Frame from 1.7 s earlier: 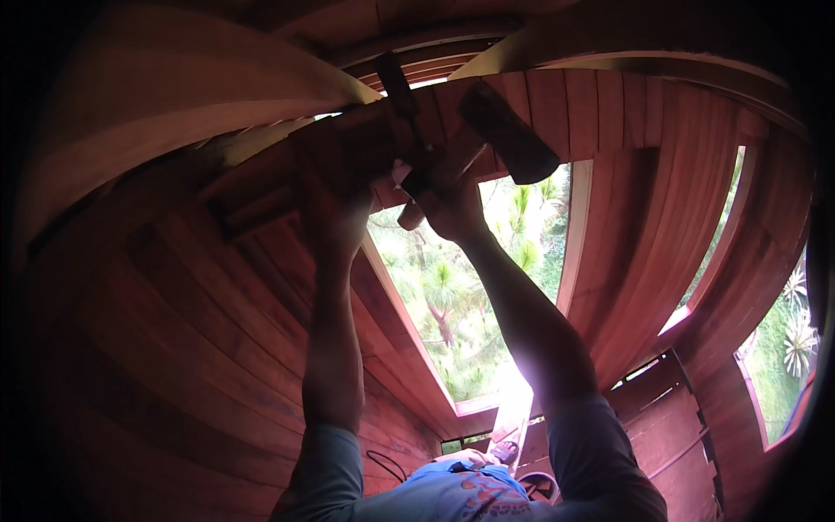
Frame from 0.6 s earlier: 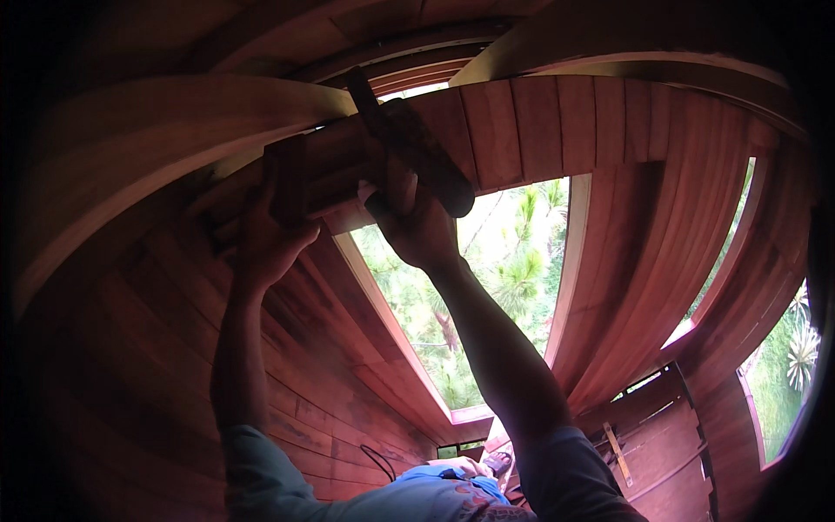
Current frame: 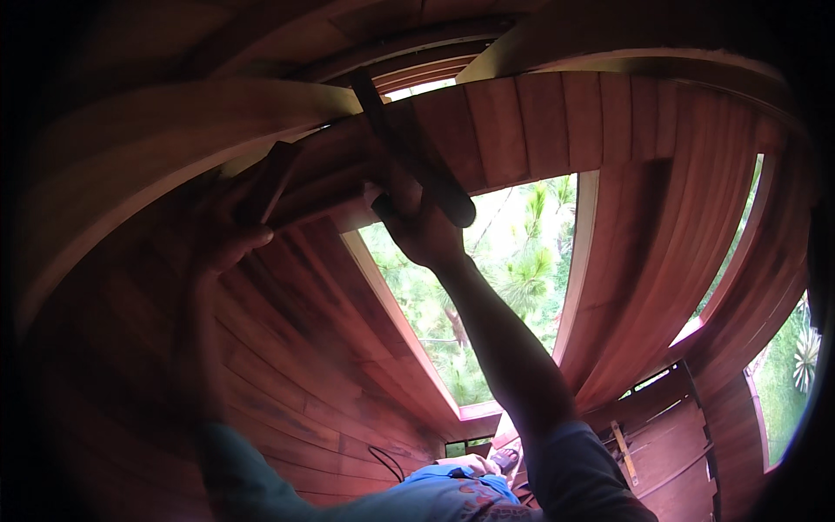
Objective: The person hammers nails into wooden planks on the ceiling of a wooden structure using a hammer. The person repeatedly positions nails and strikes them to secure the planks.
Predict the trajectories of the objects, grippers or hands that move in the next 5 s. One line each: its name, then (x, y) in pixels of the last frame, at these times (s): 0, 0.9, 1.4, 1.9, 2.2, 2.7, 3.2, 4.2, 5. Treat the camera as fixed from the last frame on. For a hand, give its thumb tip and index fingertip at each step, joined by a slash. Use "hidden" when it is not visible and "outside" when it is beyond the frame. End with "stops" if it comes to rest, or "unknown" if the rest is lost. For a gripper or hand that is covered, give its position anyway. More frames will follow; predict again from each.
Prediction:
hatchet with wooden handle: (410, 170) (438, 170) (570, 382) (539, 519) outside outside outside (547, 521) (546, 520)
wide chisel with green handle: (378, 123) (396, 124) (556, 340) (554, 501) outside outside hidden hidden hidden
short wooden board: (266, 187) (246, 223) (464, 383) (513, 420) (512, 466) (526, 468) hidden hidden hidden
left hand: (269, 236)/(267, 161) (285, 270)/(243, 217) (461, 381)/(460, 360) (497, 436)/(498, 430) (512, 464)/(509, 460) (532, 467)/(530, 457) (509, 339)/(510, 326) (403, 194)/(388, 175) (409, 203)/(388, 171)
right hand: (375, 195)/(376, 174) (389, 197)/(407, 167) (533, 380)/(542, 389) (537, 509)/(536, 506) outside outside outside (554, 513)/(546, 513) (549, 511)/(541, 511)

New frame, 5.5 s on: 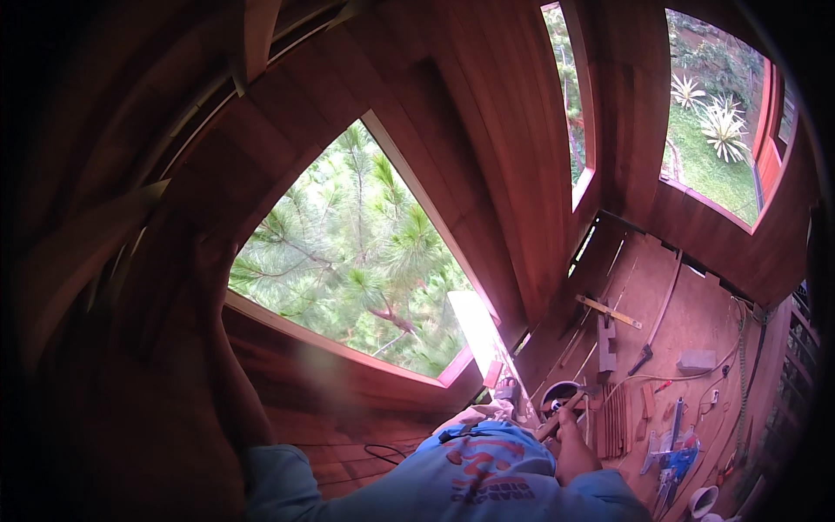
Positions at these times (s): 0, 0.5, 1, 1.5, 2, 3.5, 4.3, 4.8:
hatchet with wooden handle: (561, 414) (581, 423) (589, 422) (594, 405) (585, 405) (451, 363) (264, 268) (220, 271)
wide chisel with green handle: hidden hidden hidden hidden hidden (413, 354) (148, 339) (140, 340)
left hand: (230, 245)/(207, 228) (237, 237)/(214, 224) (195, 272)/(187, 264) (191, 271)/(188, 264) (176, 271)/(161, 257) (423, 357)/(440, 358) (147, 333)/(155, 329) (140, 331)/(149, 328)
right hand: (562, 398)/(558, 402) (582, 416)/(574, 421) (591, 408)/(579, 415) (589, 391)/(581, 397) (589, 380)/(583, 384) (439, 396)/(437, 386) (249, 306)/(260, 290) (206, 275)/(215, 272)

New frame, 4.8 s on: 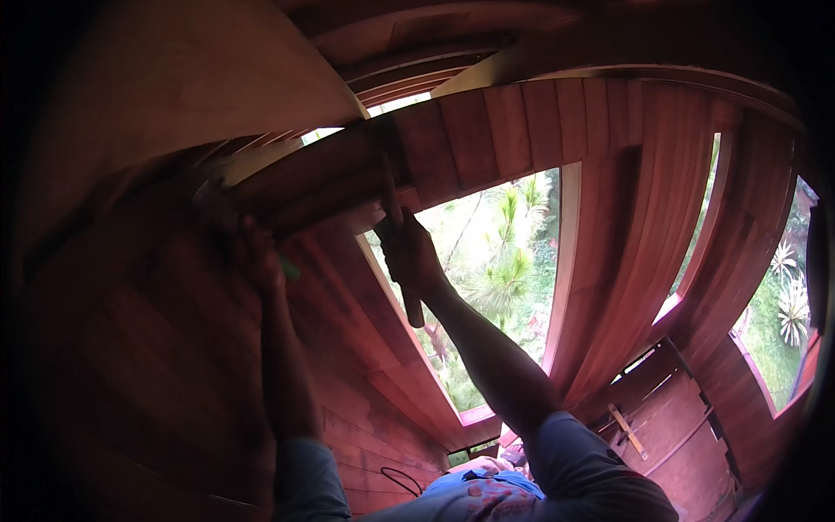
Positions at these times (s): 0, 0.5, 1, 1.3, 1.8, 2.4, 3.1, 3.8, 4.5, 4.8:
hatchet with wooden handle: (395, 222) (389, 219) (385, 214) (381, 214) (367, 225) (468, 407) (434, 362) (367, 311) stops
wide chisel with green handle: (239, 230) (233, 227) (238, 228) (238, 227) (239, 228) (244, 246) (260, 275) stops
left hand: (246, 222)/(255, 225) (250, 221)/(253, 221) (247, 220)/(257, 225) (248, 219)/(256, 223) (251, 219)/(260, 222) (246, 235)/(255, 230) (261, 246)/(269, 249) stops
right hand: (379, 217)/(385, 219) (386, 228)/(391, 225) (362, 227)/(371, 227) (358, 233)/(370, 227) (360, 244)/(370, 237) (453, 412)/(462, 419) (428, 343)/(418, 360) (371, 274)/(358, 277) (365, 280)/(356, 287) (359, 279)/(353, 284)

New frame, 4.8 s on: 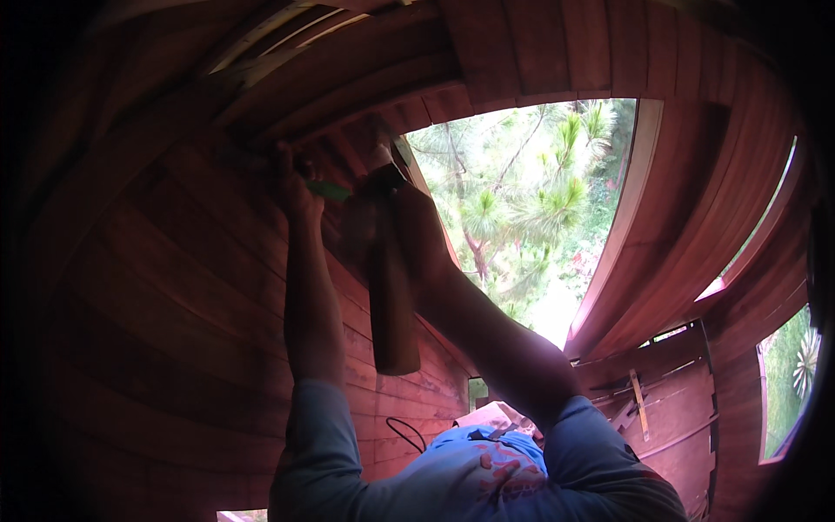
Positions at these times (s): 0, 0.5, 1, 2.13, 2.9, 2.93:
hatchet with wooden handle: (388, 228) (502, 316) (553, 448) (549, 436) (597, 343) (592, 340)
wide chisel with green handle: (280, 171) (324, 200) (513, 368) (507, 373) (406, 256) (405, 261)
left hand: (280, 147)/(290, 150) (311, 176)/(328, 176) (511, 378)/(499, 381) (503, 380)/(495, 378) (417, 238)/(419, 262) (411, 243)/(412, 265)
right hand: (386, 183)/(375, 189) (499, 299)/(485, 311) (554, 446)/(548, 442) (554, 429)/(547, 427) (583, 359)/(586, 351) (577, 357)/(580, 349)

